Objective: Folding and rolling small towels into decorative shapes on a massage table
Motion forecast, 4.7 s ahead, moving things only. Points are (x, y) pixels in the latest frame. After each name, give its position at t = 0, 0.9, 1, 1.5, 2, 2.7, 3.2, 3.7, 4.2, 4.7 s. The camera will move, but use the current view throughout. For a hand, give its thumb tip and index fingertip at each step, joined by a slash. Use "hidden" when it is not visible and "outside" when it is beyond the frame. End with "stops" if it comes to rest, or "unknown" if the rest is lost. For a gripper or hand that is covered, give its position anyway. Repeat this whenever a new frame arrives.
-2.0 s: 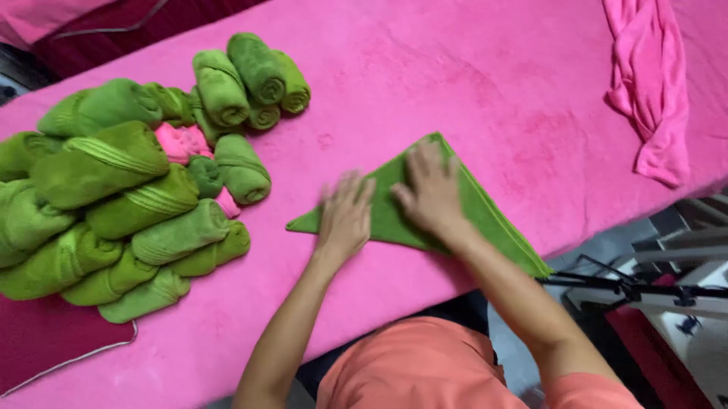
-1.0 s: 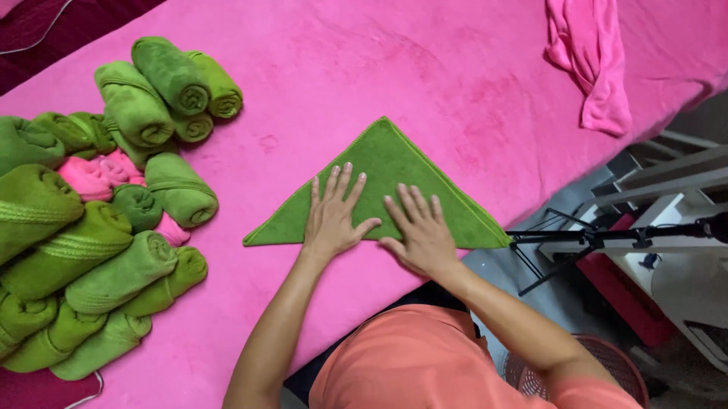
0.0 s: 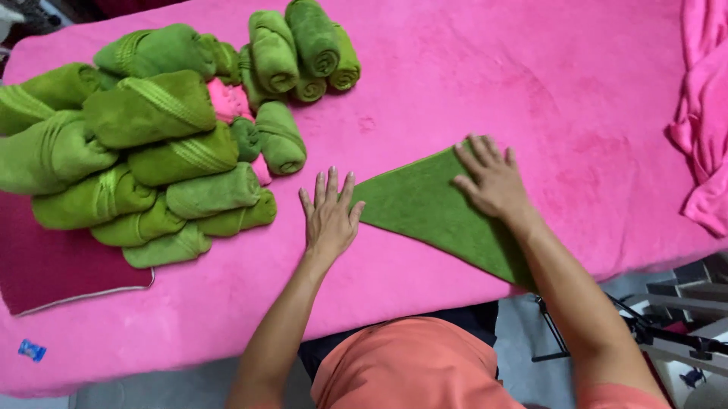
green towel: (446, 208) (458, 207) (462, 209) (448, 223) stops
left hand: (363, 200)/(351, 174) (453, 187)/(449, 184) (441, 170)/(448, 183) (448, 207)/(434, 191) (448, 225)/(412, 185) (448, 230)/(414, 182) (444, 231)/(412, 183) (451, 233)/(455, 190) (458, 241)/(455, 188) (460, 271)/(470, 217)
right hand: (454, 178)/(455, 146) (482, 151)/(480, 137) (481, 161)/(479, 144) (507, 212)/(494, 199) (509, 212)/(498, 213) (488, 244)/(479, 222) (459, 234)/(453, 213) (456, 230)/(459, 198) (466, 250)/(480, 211) (526, 272)/(558, 252)

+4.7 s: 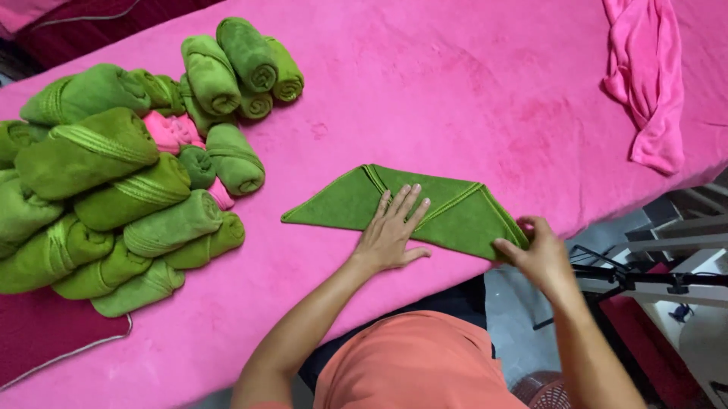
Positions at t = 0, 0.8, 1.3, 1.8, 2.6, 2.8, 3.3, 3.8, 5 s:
green towel: (415, 211) (457, 226) (391, 194) (391, 196) (390, 199) (389, 197) (389, 197) (390, 188) (389, 173)
left hand: (431, 255)/(430, 202) (430, 262)/(431, 241) (393, 182)/(388, 184) (391, 182)/(385, 184) (398, 297)/(400, 288) (400, 296)/(403, 291) (401, 297)/(402, 294) (359, 299)/(370, 320) (374, 233)/(380, 217)
right hand: (494, 244)/(520, 219) (525, 145)/(522, 186) (365, 116)/(361, 108) (337, 127)/(341, 97) (357, 184)/(352, 147) (359, 229)/(350, 178) (363, 256)/(358, 194) (383, 313)/(365, 265) (411, 244)/(423, 241)

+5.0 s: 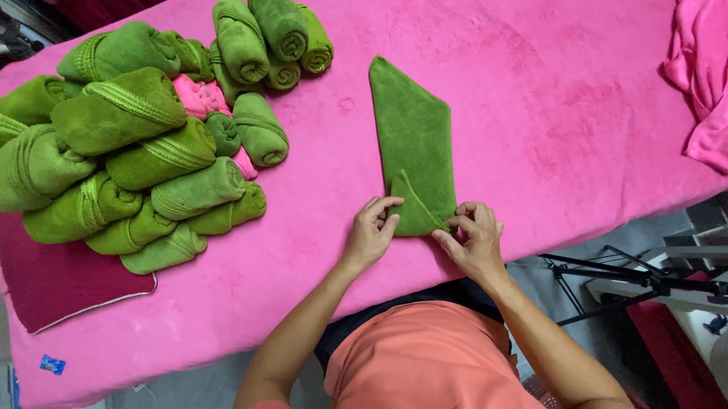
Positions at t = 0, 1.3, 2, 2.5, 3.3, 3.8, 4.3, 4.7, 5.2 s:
green towel: (415, 157) (413, 156) (413, 156) (415, 156) (414, 148) (412, 143) (410, 131) (410, 127) (409, 121)
left hand: (395, 218)/(403, 202) (394, 224)/(405, 183) (387, 217)/(386, 178) (407, 236)/(409, 196) (398, 212)/(402, 188) (396, 189)/(401, 181) (397, 180)/(397, 172) (393, 153)/(396, 155) (395, 147)/(390, 145)
right hand: (432, 232)/(446, 229) (400, 238)/(396, 210) (436, 253)/(439, 220) (422, 235)/(416, 225) (403, 210)/(408, 208) (404, 205)/(399, 193) (400, 191)/(400, 170) (396, 181)/(399, 159) (394, 171)/(397, 142)

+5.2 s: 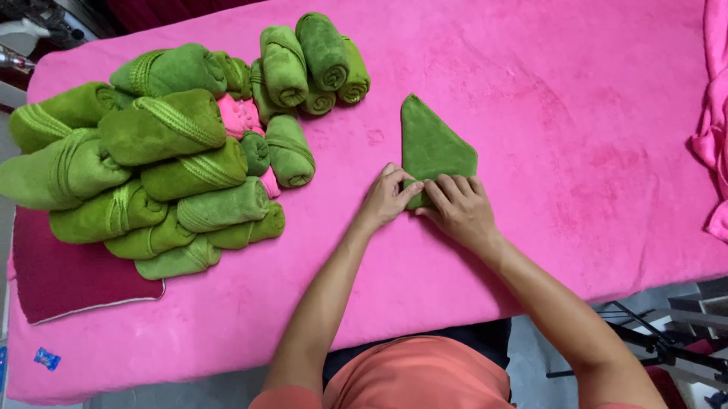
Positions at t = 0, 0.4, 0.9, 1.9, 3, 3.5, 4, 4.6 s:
green towel: (438, 162) (426, 155) (427, 142) (413, 210) (388, 246) (383, 246) (381, 246) (378, 242)
left hand: (420, 185)/(415, 181) (421, 176)/(411, 161) (425, 142)/(401, 154) (427, 218)/(415, 193) (385, 262)/(384, 233) (384, 264)/(387, 252) (383, 265)/(385, 252) (392, 259)/(380, 255)
right hand: (417, 209)/(424, 182) (422, 157)/(433, 160) (426, 168)/(429, 142) (413, 246)/(418, 204) (414, 271)/(404, 260) (412, 268)/(403, 267) (402, 268)/(393, 266) (395, 254)/(393, 253)

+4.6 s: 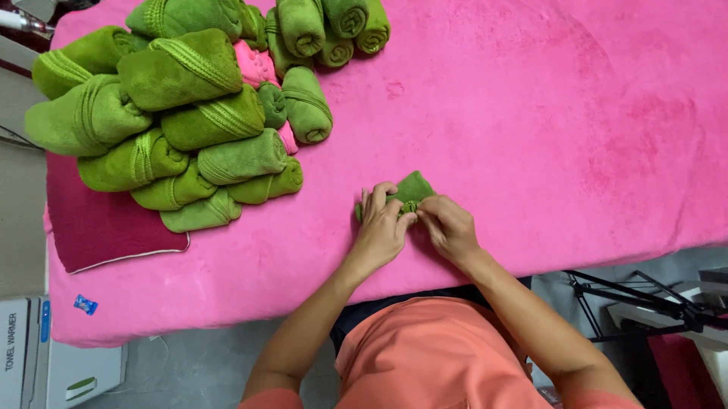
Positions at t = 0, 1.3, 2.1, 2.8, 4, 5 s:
green towel: (400, 199) (403, 201) (384, 200) (422, 184) (412, 196) (402, 197)
left hand: (414, 216)/(403, 212) (420, 227)/(397, 215) (408, 216)/(377, 162) (427, 221)/(408, 156) (420, 223)/(404, 169) (420, 230)/(395, 176)
right hand: (418, 212)/(416, 210) (409, 222)/(418, 210) (379, 159)/(392, 180) (427, 200)/(419, 153) (392, 219)/(410, 163) (413, 170)/(405, 162)

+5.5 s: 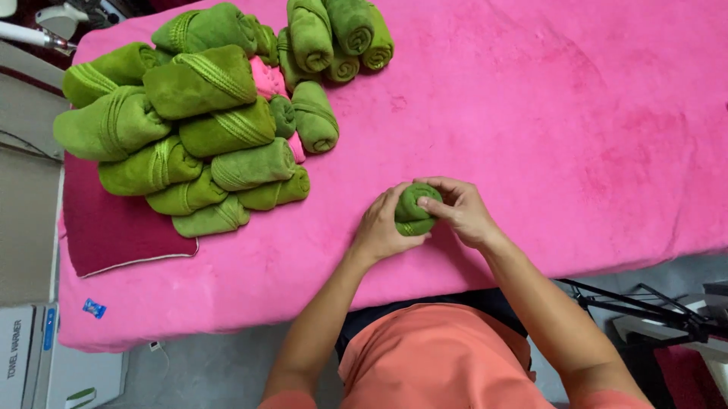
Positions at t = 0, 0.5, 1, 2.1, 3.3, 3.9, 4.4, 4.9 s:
green towel: (416, 209) (385, 203) (386, 200) (387, 193) (386, 183) (348, 101) stops
loose pink towel: hidden hidden hidden hidden hidden hidden outside (675, 61)
left hand: (423, 237)/(412, 183) (356, 187)/(384, 185) (375, 182)/(386, 185) (375, 169)/(390, 175) (387, 182)/(339, 171) (368, 189)/(349, 177) (372, 190)/(369, 190) (432, 192)/(438, 190)
right hand: (420, 200)/(416, 180) (417, 224)/(417, 193) (405, 228)/(417, 204) (405, 225)/(413, 183) (397, 217)/(417, 185) (382, 134)/(395, 113) outside (588, 198)/(571, 192)

